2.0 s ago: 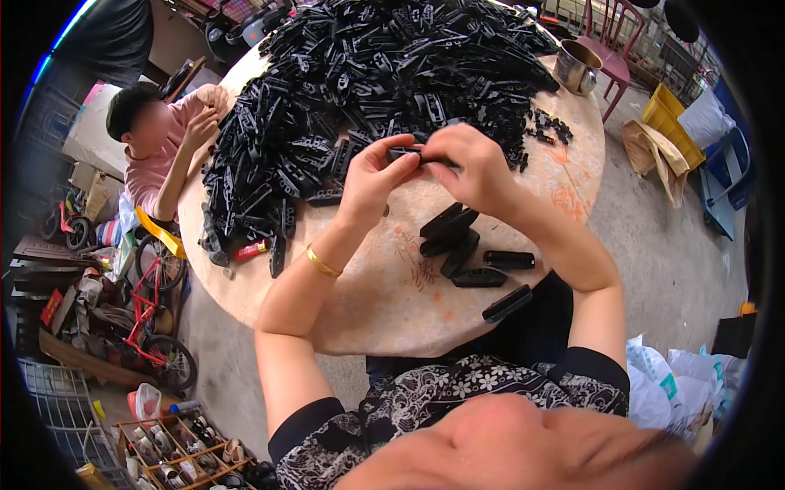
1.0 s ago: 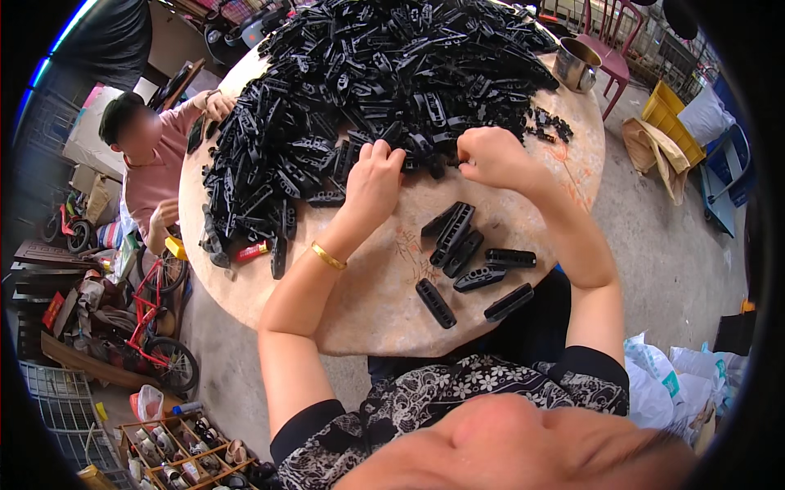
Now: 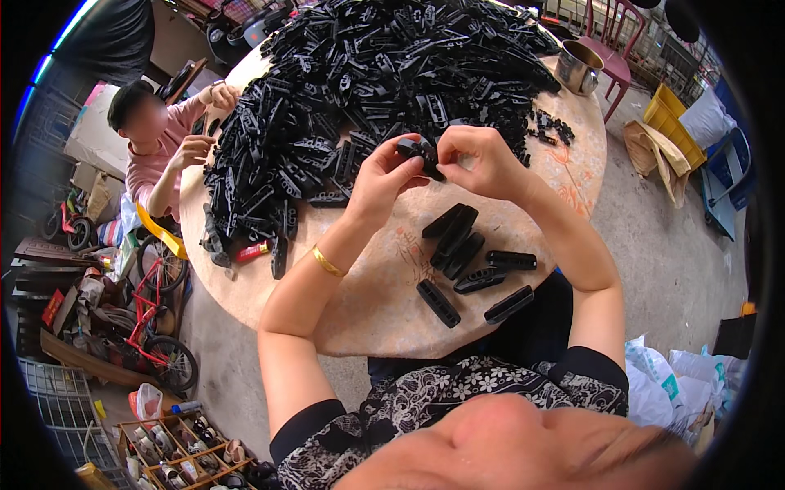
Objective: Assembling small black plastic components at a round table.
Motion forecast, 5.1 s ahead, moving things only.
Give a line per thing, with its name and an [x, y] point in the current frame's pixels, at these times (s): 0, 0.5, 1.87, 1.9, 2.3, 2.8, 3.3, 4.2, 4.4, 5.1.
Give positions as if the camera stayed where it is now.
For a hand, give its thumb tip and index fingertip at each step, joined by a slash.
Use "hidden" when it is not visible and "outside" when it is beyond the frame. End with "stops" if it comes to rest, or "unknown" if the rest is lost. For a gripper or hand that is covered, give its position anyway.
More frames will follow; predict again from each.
black plastic shell: [417, 152] [421, 181] [509, 224] stops
black plastic shell: hidden hidden hidden hidden [412, 155] [422, 162] [411, 154] [409, 175] [418, 162] [461, 282]
left hand: [415, 158]/[419, 138] [416, 156]/[434, 169] [391, 155]/[383, 127] [391, 156]/[383, 126] [422, 167]/[415, 140] [426, 170]/[427, 152] [421, 162]/[419, 143] [409, 154]/[426, 160] [420, 175]/[423, 157] [399, 227]/[412, 188]
right hand: [446, 166]/[448, 161] [446, 170]/[443, 167] [466, 134]/[461, 109] [467, 132]/[463, 108] [486, 136]/[489, 126] [458, 123]/[458, 115] [437, 151]/[435, 146] [446, 167]/[431, 163] [432, 169]/[425, 149] [480, 116]/[487, 105]

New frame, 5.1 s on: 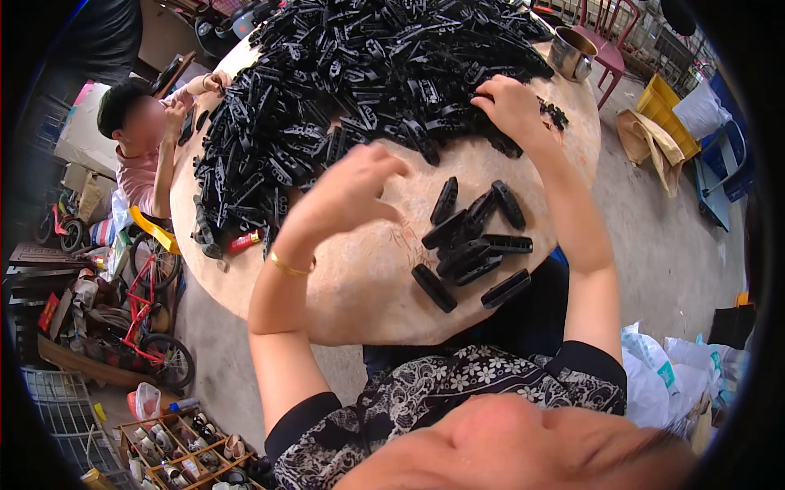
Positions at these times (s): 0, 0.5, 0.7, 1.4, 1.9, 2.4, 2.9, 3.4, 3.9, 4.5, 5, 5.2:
black plastic shell: hidden [393, 142] [386, 144] [372, 133] [372, 153] [373, 166] [396, 150] [425, 200] stops
left hand: [392, 212]/[405, 172] [415, 153]/[406, 145] [393, 137]/[401, 134] [409, 154]/[411, 138] [394, 137]/[418, 139] [405, 148]/[421, 169] [414, 178]/[417, 157] [397, 159]/[385, 137] [356, 147]/[345, 128] [405, 159]/[409, 139] stops
right hand: [472, 100]/[480, 90] [442, 116]/[436, 108] [425, 143]/[418, 128] [430, 144]/[424, 136] [429, 159]/[420, 156] [434, 165]/[417, 164] [427, 171]/[417, 149] [479, 104]/[475, 92] [473, 107]/[474, 97] [445, 126]/[460, 115] [427, 148]/[427, 139] [430, 149]/[427, 141]

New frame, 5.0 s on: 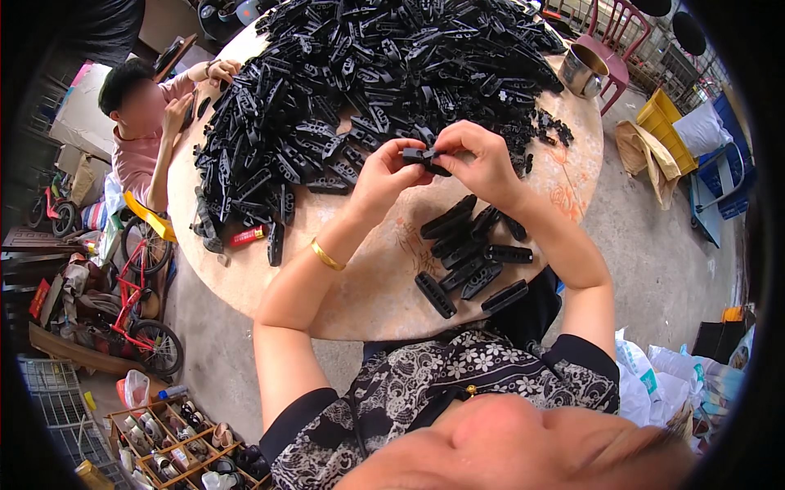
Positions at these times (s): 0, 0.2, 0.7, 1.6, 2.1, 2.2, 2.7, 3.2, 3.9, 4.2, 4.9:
black plastic shell: [420, 157] [418, 155] [423, 158] [459, 205] [459, 205] [459, 205] [459, 205] [459, 205] [459, 205] [459, 205] hidden
black plastic shell: hidden hidden hidden hidden [412, 158] [410, 158] [418, 153] [416, 157] [425, 162] [422, 170] [456, 222]
left hand: [420, 166]/[423, 147] [421, 164]/[421, 142] [420, 168]/[413, 136] [337, 150]/[326, 134] [404, 138]/[423, 141] [406, 142]/[423, 144] [415, 154]/[422, 144] [406, 145]/[423, 139] [423, 179]/[427, 163] [421, 184]/[425, 159] [447, 162]/[413, 130]
right hand: [439, 156]/[439, 147] [441, 157]/[440, 150] [431, 168]/[430, 149] [462, 123]/[450, 110] [436, 151]/[423, 137] [436, 149]/[424, 138] [437, 151]/[436, 142] [442, 151]/[439, 143] [434, 160]/[429, 145] [434, 175]/[430, 155] [465, 126]/[463, 115]

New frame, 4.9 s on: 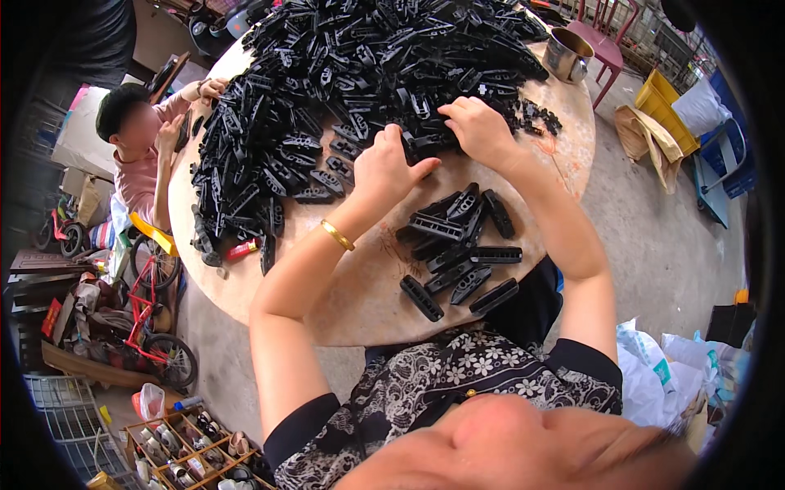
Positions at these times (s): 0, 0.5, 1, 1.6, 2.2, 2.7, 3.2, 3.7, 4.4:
black plastic shell: hidden [409, 147] [397, 159] [397, 148] [403, 173] [407, 162] [444, 226] [465, 268] [465, 268]
black plastic shell: hidden [441, 167] [441, 167] [441, 167] [441, 167] [441, 167] [441, 167] [427, 159] [415, 143]
left hand: [431, 163]/[395, 133] [410, 163]/[400, 140] [420, 163]/[415, 148] [394, 142]/[406, 134] [399, 145]/[420, 162] [413, 178]/[414, 153] [455, 243]/[463, 219] [423, 168]/[414, 153] [411, 150]/[410, 131]
right hand: [447, 125]/[445, 113] [433, 138]/[433, 122] [422, 155]/[417, 147] [427, 148]/[420, 143] [435, 165]/[418, 160] [421, 168]/[414, 144] [472, 116]/[468, 109] [463, 138]/[468, 133] [430, 130]/[426, 126]

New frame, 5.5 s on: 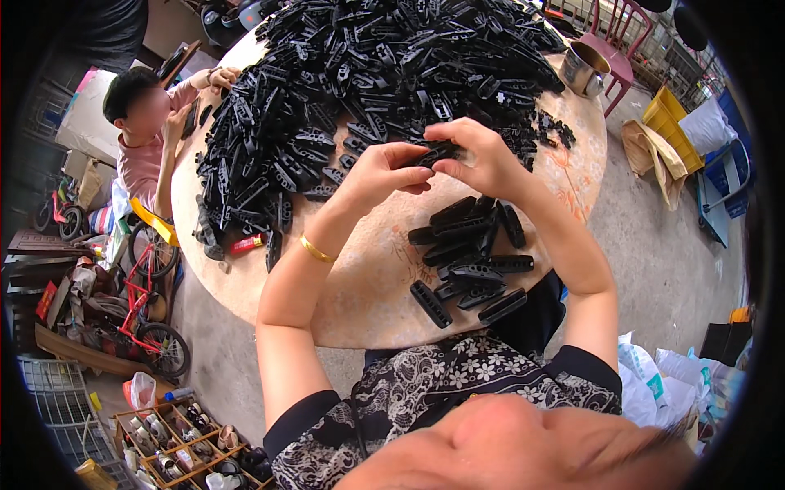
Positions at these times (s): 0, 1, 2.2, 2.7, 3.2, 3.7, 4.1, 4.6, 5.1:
black plastic shell: [432, 153] [468, 228] [468, 228] [468, 228] [468, 228] [468, 228] hidden hidden hidden
black plastic shell: hidden [421, 152] [423, 151] [423, 155] [420, 169] [426, 162] [414, 282] stops
left hand: [428, 172]/[429, 155] [405, 161]/[404, 142] [427, 157]/[426, 141] [410, 139]/[432, 143] [414, 149]/[431, 162] [427, 180]/[430, 156] [418, 156]/[423, 142] [392, 154]/[402, 135] [417, 147]/[406, 134]
right hand: [437, 165]/[432, 146] [441, 169]/[456, 156] [447, 148]/[444, 142] [448, 151]/[441, 144] [451, 162]/[439, 159] [438, 171]/[434, 155] [445, 157]/[433, 141] [446, 166]/[448, 161] [451, 163]/[451, 161]

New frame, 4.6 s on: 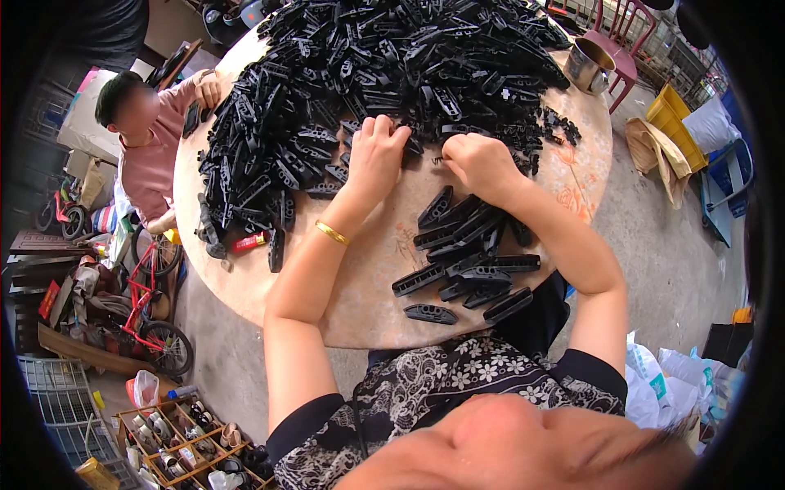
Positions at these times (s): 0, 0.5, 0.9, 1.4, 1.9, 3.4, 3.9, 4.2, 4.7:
black plastic shell: [408, 141] [420, 134] [431, 159] [421, 153] [421, 155] [442, 236] stops
black plastic shell: hidden hidden hidden hidden hidden [395, 136] [428, 144] [422, 142] [422, 147]
left hand: [395, 151]/[405, 132] [421, 144]/[410, 131] [436, 166]/[431, 149] [434, 163]/[432, 142] [413, 137]/[430, 136] [398, 144]/[387, 134] [425, 149]/[427, 130] [424, 148]/[423, 133] [431, 153]/[422, 134]
right hand: [450, 164]/[453, 158] [456, 161]/[455, 158] [454, 140]/[455, 132] [448, 151]/[442, 144] [454, 151]/[440, 146] [452, 162]/[455, 154] [450, 143]/[454, 135] [447, 153]/[449, 146] [436, 157]/[429, 140]

